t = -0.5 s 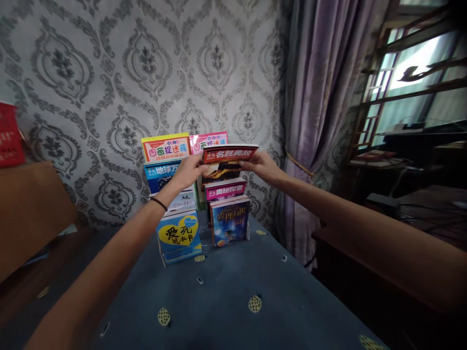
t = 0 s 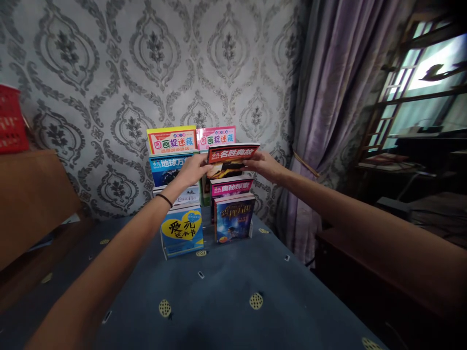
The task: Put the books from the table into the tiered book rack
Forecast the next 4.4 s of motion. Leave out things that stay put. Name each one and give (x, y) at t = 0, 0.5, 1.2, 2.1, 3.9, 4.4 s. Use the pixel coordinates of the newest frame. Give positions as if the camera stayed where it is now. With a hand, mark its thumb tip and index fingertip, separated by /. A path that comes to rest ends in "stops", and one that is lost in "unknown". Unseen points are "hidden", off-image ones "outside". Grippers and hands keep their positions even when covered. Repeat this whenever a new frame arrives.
red book with Great Wall cover: (229, 164) (218, 157) (175, 169) (176, 168) (233, 180) (231, 185)
right hand: (241, 164)/(237, 157) (233, 152)/(228, 147) (193, 167)/(188, 162) (197, 168)/(189, 162) (245, 191)/(243, 187) (245, 195)/(245, 197)

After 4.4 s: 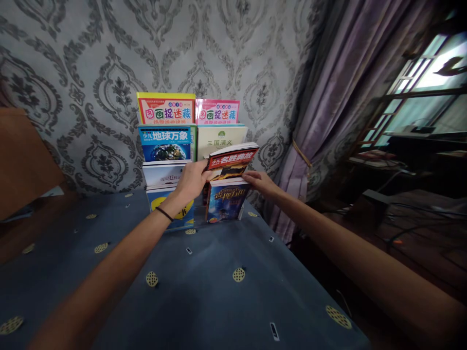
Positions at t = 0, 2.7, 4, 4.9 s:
red book with Great Wall cover: (228, 165) (266, 115) (256, 142) (181, 156)
left hand: (209, 172)/(212, 171) (229, 116)/(233, 108) (185, 181)/(172, 195) (178, 187)/(171, 194)
right hand: (241, 177)/(241, 179) (314, 92)/(307, 86) (292, 145)/(276, 135) (202, 149)/(196, 152)

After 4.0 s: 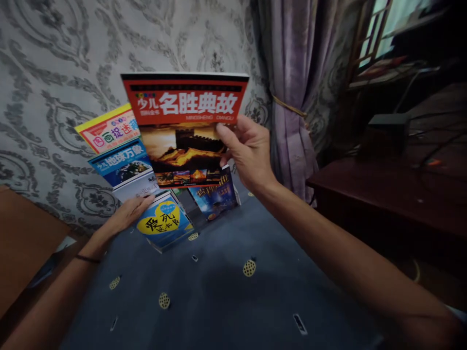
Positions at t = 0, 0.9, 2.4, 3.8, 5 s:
red book with Great Wall cover: (186, 134) (132, 178) (146, 192) stops
left hand: (157, 197)/(151, 214) (156, 204)/(155, 212) (125, 202)/(124, 202) (125, 209)/(126, 213) (125, 208)/(126, 214)
right hand: (219, 122)/(208, 116) (146, 163)/(146, 166) (163, 178)/(152, 170) (155, 188)/(154, 189) (154, 178)/(153, 177)

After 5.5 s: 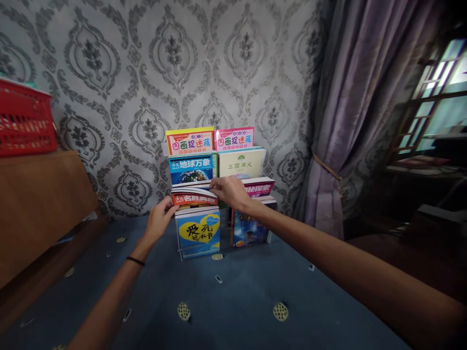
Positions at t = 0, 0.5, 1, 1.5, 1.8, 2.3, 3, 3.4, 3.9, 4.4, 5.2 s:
thin dark blue notice booklet: hidden (195, 185) (197, 180) (211, 174) (228, 148) (239, 137) (257, 164) (259, 177) (255, 182) (252, 189) (251, 192)
left hand: (179, 205)/(175, 210) (179, 205)/(174, 210) (178, 205)/(175, 209) (179, 205)/(174, 210) (178, 205)/(171, 211) (183, 205)/(184, 204) (189, 207)/(190, 205) (232, 195)/(237, 190) (227, 195)/(235, 191) (232, 197)/(237, 196) (230, 196)/(233, 201)
right hand: (213, 190)/(210, 191) (213, 191)/(210, 194) (216, 180)/(218, 185) (225, 171)/(230, 171) (250, 147)/(252, 143) (268, 140)/(267, 135) (281, 156)/(282, 155) (279, 166)/(282, 165) (275, 174)/(279, 173) (265, 185)/(269, 185) (264, 190)/(268, 189)

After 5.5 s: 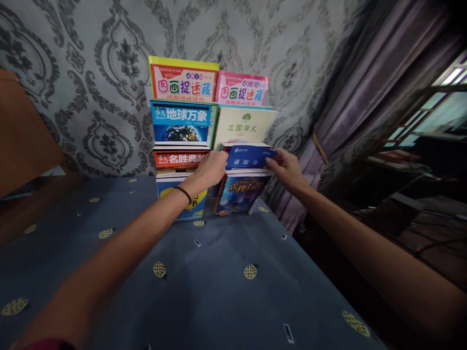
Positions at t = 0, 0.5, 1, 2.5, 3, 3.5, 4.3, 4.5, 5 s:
left hand: (223, 162)/(224, 169) (224, 161)/(225, 167) (224, 162)/(227, 169) (232, 161)/(232, 155) (228, 159)/(228, 160) (226, 160)/(228, 160) (222, 159)/(229, 154) stops
right hand: (262, 160)/(265, 159) (263, 158)/(266, 158) (263, 158)/(267, 157) (260, 166)/(264, 166) (261, 165)/(265, 167) (260, 167)/(261, 168) (259, 167)/(261, 169) (259, 166)/(260, 168) (256, 164)/(256, 168)

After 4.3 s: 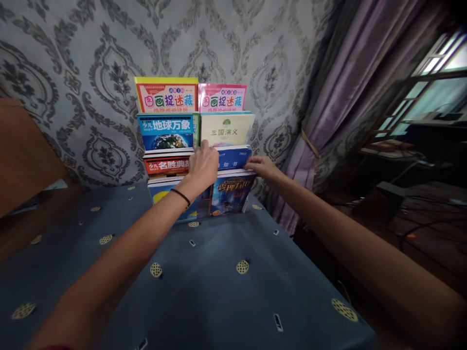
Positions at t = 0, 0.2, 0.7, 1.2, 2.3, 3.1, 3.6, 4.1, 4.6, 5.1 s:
left hand: (207, 162)/(213, 157) (206, 162)/(212, 158) (206, 161)/(212, 158) (207, 159)/(211, 157) (211, 160)/(212, 162) (211, 156)/(210, 160) (210, 152)/(209, 157) (209, 156)/(210, 158) (214, 184)/(203, 166) (216, 177)/(202, 162)
right hand: (243, 167)/(246, 168) (243, 166)/(245, 168) (240, 165)/(242, 168) (237, 166)/(235, 174) (239, 166)/(235, 173) (241, 165)/(244, 170) stops

